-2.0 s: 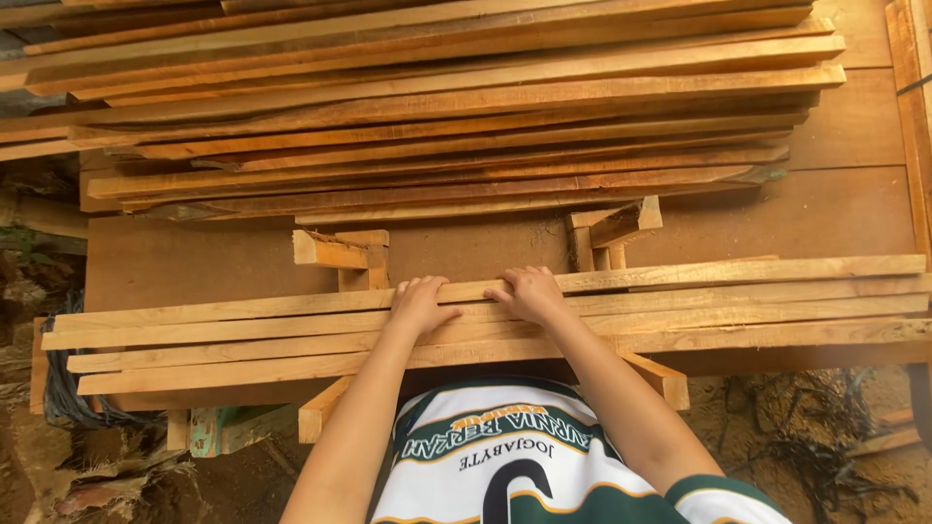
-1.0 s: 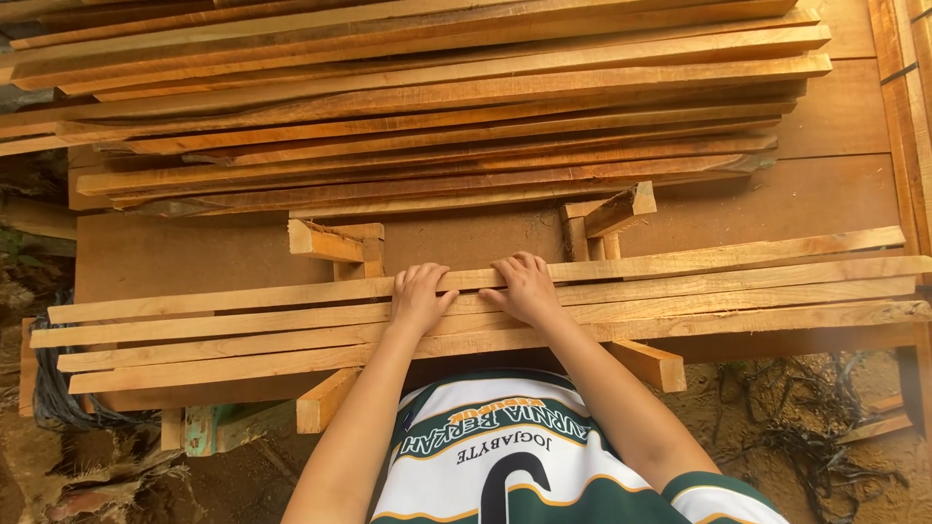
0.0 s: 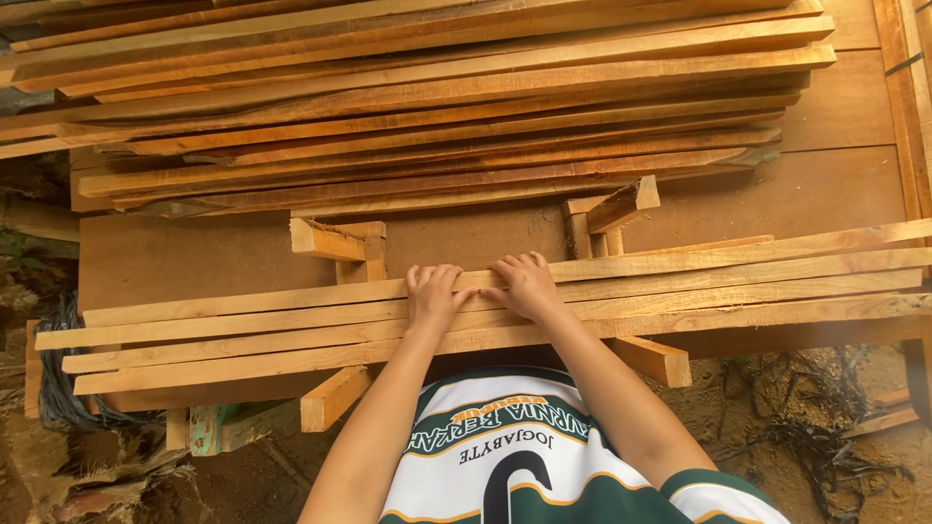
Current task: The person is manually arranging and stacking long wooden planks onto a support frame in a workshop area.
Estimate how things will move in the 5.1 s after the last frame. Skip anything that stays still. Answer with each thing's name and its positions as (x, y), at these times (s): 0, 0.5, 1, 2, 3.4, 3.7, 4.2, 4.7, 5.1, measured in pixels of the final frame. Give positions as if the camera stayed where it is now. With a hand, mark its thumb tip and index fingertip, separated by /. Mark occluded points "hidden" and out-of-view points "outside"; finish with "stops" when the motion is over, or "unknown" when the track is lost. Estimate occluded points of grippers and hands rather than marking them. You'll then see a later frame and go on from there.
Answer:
left hand: (474, 289)/(461, 271) (408, 281)/(402, 276) (403, 266)/(403, 271) (458, 296)/(455, 272) (461, 308)/(452, 285) (460, 303)/(454, 272) (465, 305)/(453, 279) (464, 309)/(452, 284) (458, 308)/(450, 278)

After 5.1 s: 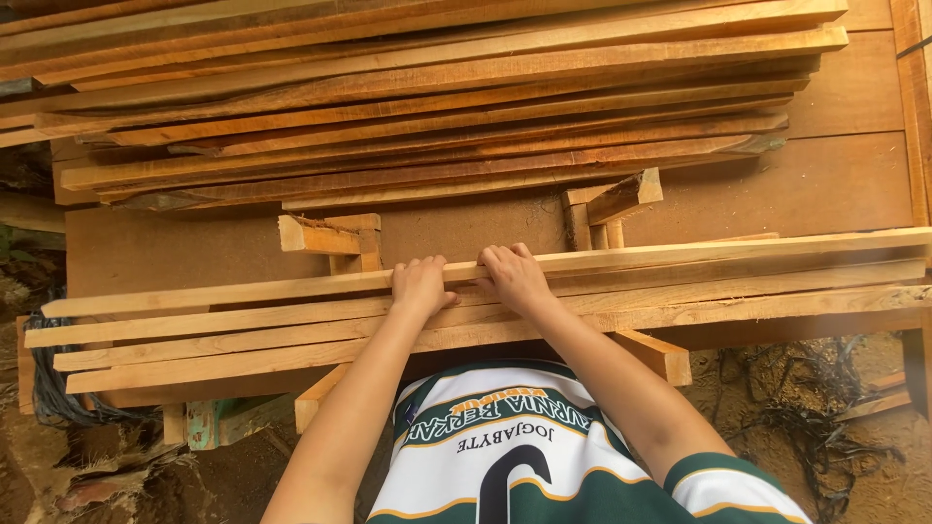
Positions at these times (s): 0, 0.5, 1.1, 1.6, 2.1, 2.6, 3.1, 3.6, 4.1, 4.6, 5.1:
long pale wooden plank: (478, 269) (471, 265) (471, 265) (477, 266) (475, 267) (476, 265) (476, 270) (476, 268) (475, 274) (475, 292) (474, 311)
left hand: (450, 298)/(441, 267) (451, 291)/(440, 261) (469, 284)/(441, 265) (455, 258)/(444, 280) (450, 261)/(442, 276) (459, 279)/(447, 259) (458, 286)/(442, 259) (460, 290)/(441, 258) (457, 289)/(442, 269) (451, 306)/(446, 282) (458, 324)/(449, 294)
right hand: (480, 281)/(485, 263) (470, 269)/(481, 258) (482, 244)/(513, 267) (477, 244)/(516, 267) (489, 248)/(522, 270) (490, 262)/(502, 255) (488, 267)/(499, 255) (485, 274)/(496, 256) (486, 281)/(497, 263) (485, 302)/(493, 278) (484, 318)/(486, 296)

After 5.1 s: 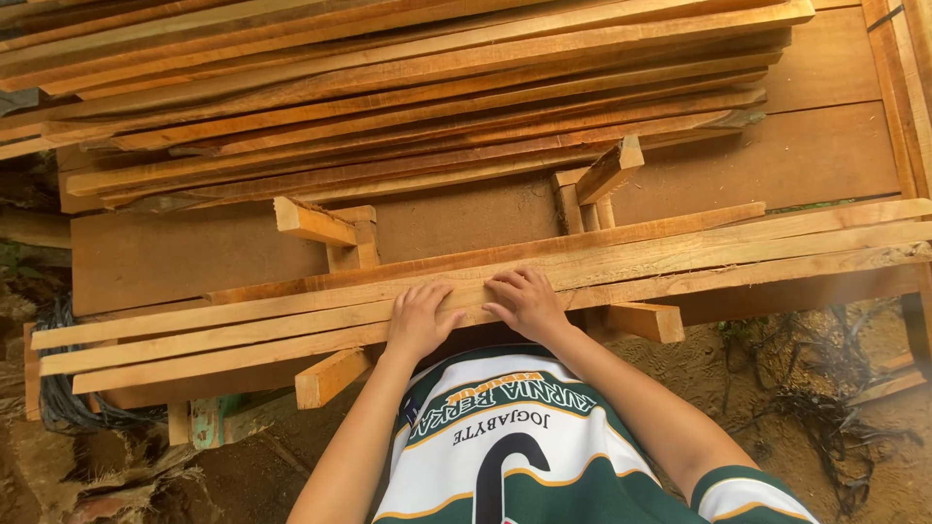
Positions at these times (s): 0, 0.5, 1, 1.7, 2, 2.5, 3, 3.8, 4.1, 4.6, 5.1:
long yellowish wooden plank with tapered end: (425, 44) (425, 44) (425, 44) (425, 44) (425, 44) (425, 44) (425, 44) (437, 49) (439, 50) (443, 55) (447, 84)
orange-brown wooden plank with bark edge: (440, 67) (440, 67) (440, 67) (440, 67) (440, 67) (440, 67) (440, 67) (451, 90) (449, 95) (452, 148) (452, 148)
left hand: (460, 315)/(451, 288) (462, 331)/(450, 287) (471, 333)/(453, 291) (468, 330)/(450, 290) (474, 332)/(455, 291) (464, 237)/(453, 236) (438, 119)/(402, 87) (397, 109)/(387, 92) (399, 114)/(387, 94) (400, 118)/(385, 92) (386, 132)/(380, 112)
right hand: (486, 307)/(486, 286) (476, 284)/(481, 255) (457, 260)/(482, 260) (453, 259)/(480, 258) (456, 261)/(482, 260) (473, 219)/(480, 203) (485, 114)/(504, 73) (476, 91)/(489, 67) (478, 97)/(491, 67) (480, 100)/(492, 62) (504, 123)/(508, 90)

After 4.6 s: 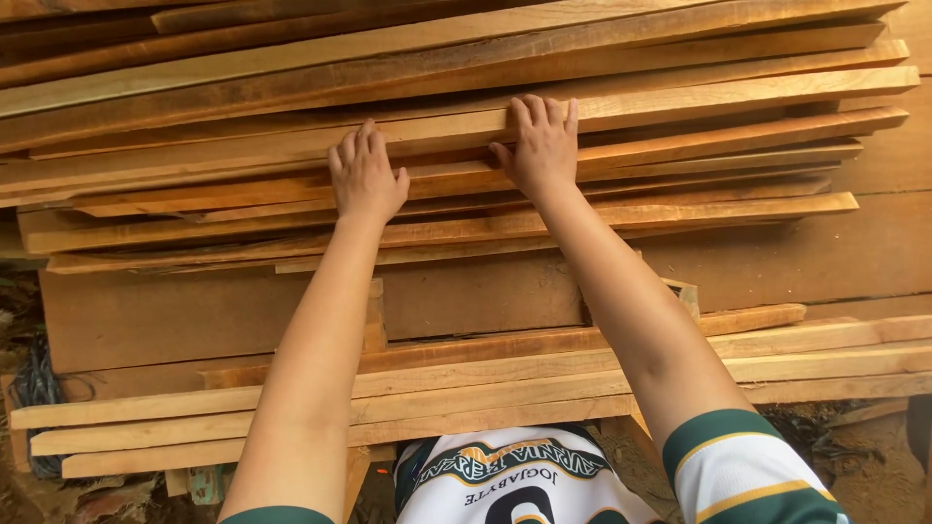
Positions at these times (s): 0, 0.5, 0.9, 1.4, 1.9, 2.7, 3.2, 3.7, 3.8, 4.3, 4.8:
long yellowish wooden plank with tapered end: (459, 130) (462, 173) (488, 255) (492, 459) (465, 389) (488, 386) (487, 393) (480, 381) (481, 382) (480, 387) (477, 393)
left hand: (398, 173)/(379, 137) (381, 187)/(373, 159) (486, 235)/(480, 194) (482, 403)/(434, 375) (472, 369)/(444, 353) (460, 369)/(445, 354) (452, 365)/(447, 355) (451, 366)/(442, 337) (450, 370)/(443, 341) (453, 376)/(440, 340) (455, 378)/(441, 336)
right hand: (497, 148)/(516, 103) (525, 186)/(534, 151) (518, 253)/(533, 203) (531, 394)/(559, 349) (511, 359)/(522, 333) (506, 364)/(512, 339) (509, 362)/(511, 346) (501, 362)/(508, 339) (505, 365)/(511, 341) (497, 375)/(502, 346) (496, 375)/(502, 347)

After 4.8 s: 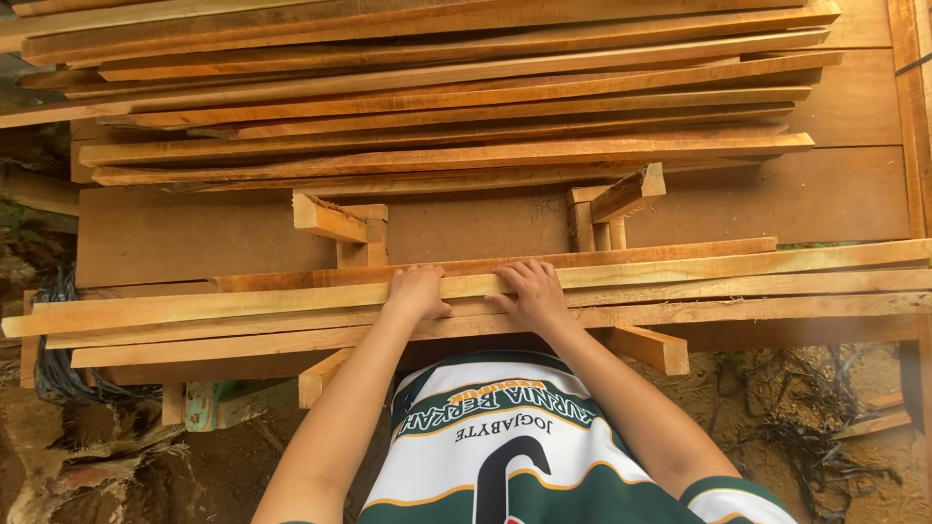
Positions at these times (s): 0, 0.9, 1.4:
left hand: (450, 313)/(439, 279) (449, 314)/(439, 279) (445, 287)/(441, 268)
right hand: (488, 298)/(494, 272) (492, 298)/(497, 275) (488, 278)/(494, 256)

